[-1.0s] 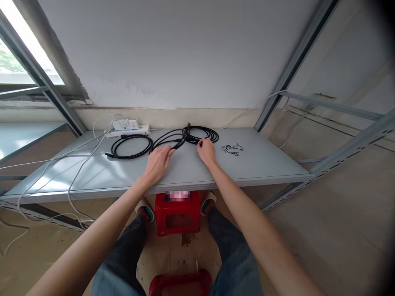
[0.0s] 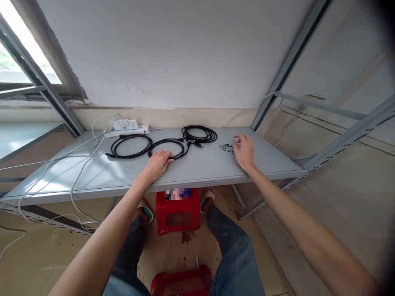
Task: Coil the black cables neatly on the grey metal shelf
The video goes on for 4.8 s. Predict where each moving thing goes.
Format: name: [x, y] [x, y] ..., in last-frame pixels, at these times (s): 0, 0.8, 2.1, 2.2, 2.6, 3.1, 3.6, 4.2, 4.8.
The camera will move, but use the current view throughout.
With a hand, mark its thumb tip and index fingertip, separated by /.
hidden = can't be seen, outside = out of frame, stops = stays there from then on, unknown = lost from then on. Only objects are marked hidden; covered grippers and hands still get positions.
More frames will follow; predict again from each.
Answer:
black twist tie: hidden hidden hidden hidden [237, 147] [238, 147] [243, 143] [217, 133] [178, 144]
right hand: [235, 140]/[232, 139] [237, 144]/[241, 147] [235, 147]/[241, 152] [235, 147]/[242, 152] [235, 146]/[242, 147] [236, 145]/[242, 149] [240, 139]/[244, 145] [216, 127]/[217, 133] [181, 141]/[179, 144]

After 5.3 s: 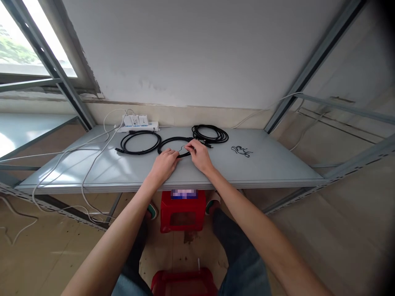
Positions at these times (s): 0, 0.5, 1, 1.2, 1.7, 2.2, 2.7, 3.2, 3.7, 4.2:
left hand: [180, 158]/[178, 162] [181, 160]/[181, 152] [181, 160]/[181, 160] [182, 161]/[179, 162] [182, 160]/[178, 162] [181, 160]/[179, 160] [179, 159]/[180, 160] [172, 160]/[178, 159] [170, 162]/[179, 155] [171, 161]/[180, 155]
right hand: [186, 146]/[186, 152] [184, 148]/[184, 154] [186, 147]/[186, 152] [186, 147]/[185, 152] [186, 146]/[187, 152] [184, 148]/[186, 152] [183, 148]/[186, 150] [181, 154]/[180, 152] [182, 163]/[178, 152] [181, 158]/[177, 152]

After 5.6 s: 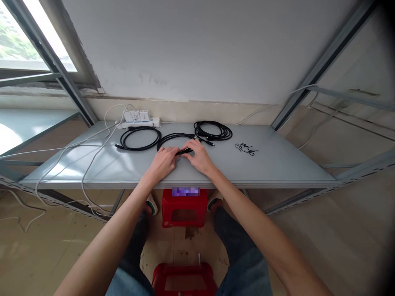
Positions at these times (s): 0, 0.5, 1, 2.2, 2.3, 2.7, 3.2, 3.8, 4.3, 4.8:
left hand: [172, 157]/[178, 157] [178, 158]/[179, 157] [178, 156]/[179, 156] [185, 159]/[177, 163] [184, 158]/[177, 162] [183, 157]/[178, 160] stops

